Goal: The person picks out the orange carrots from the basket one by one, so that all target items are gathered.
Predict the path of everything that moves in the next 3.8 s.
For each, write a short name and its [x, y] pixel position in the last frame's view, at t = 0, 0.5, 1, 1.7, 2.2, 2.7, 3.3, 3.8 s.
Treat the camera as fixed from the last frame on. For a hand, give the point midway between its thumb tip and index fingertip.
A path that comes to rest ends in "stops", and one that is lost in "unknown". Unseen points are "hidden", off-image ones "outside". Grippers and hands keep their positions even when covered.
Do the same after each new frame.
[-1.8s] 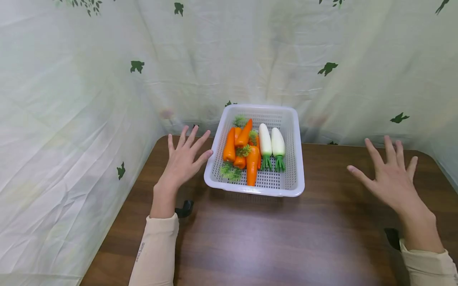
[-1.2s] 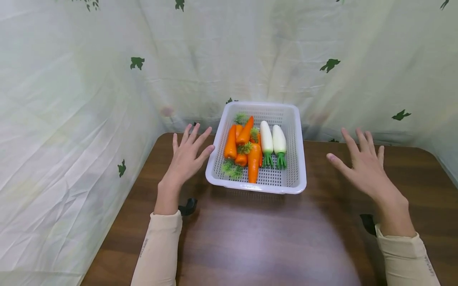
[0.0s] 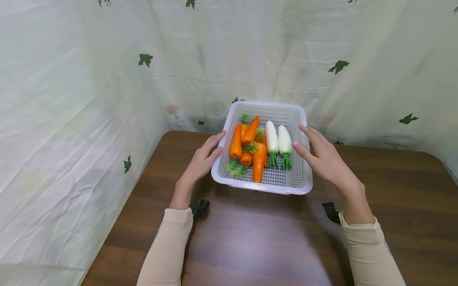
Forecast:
orange toy carrot: [259, 161] [259, 161] [259, 161] [259, 161] [253, 160] [254, 160] [260, 147] [279, 149]
right hand: [289, 135] [275, 126] [265, 127] [253, 141] [249, 148] [246, 149] [254, 135] [274, 136]

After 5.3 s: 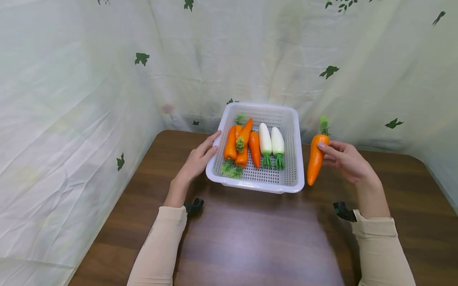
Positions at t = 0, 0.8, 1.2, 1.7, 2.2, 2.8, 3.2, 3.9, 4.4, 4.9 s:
orange toy carrot: [316, 157] [317, 163] [319, 165] [321, 166] [324, 166] [320, 169] stops
right hand: [310, 147] [311, 154] [313, 156] [318, 156] [322, 158] [318, 140] [304, 135] [275, 124] [258, 121] [243, 127]

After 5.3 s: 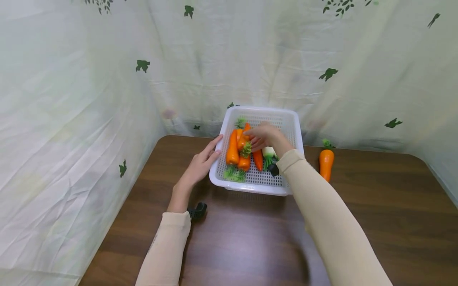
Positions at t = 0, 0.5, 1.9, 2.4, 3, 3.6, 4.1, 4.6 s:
orange toy carrot: [245, 138] [245, 139] [287, 136] [300, 145] [335, 152] [344, 164] [340, 171] [341, 172]
right hand: [241, 136] [239, 137] [280, 137] [295, 145] [329, 155] [338, 164] [335, 170] [339, 166]

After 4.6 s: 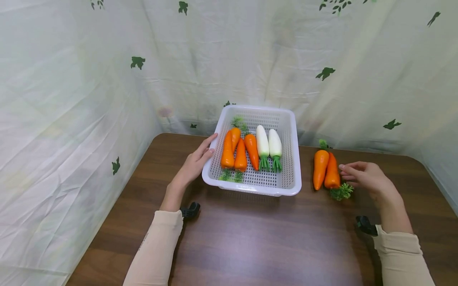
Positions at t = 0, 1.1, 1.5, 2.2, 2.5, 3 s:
right hand: [335, 166] [333, 152] [308, 140] [286, 117] [264, 117] unknown

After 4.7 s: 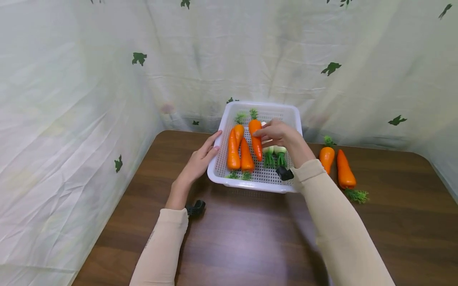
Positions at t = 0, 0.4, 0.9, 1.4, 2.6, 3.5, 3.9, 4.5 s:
orange toy carrot: [256, 138] [272, 137] [294, 147] [331, 147] [360, 163] [357, 166] stops
right hand: [249, 133] [264, 130] [287, 137] [324, 137] [355, 156] [355, 161] [364, 156] [337, 138]

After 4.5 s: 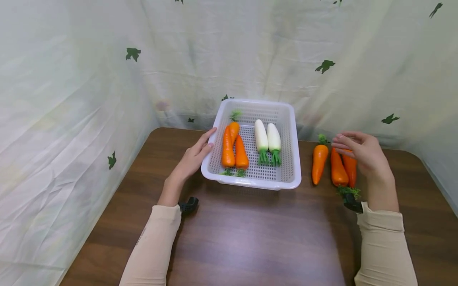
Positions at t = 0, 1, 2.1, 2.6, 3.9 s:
right hand: [330, 136] [269, 117] [228, 134] [219, 146] unknown

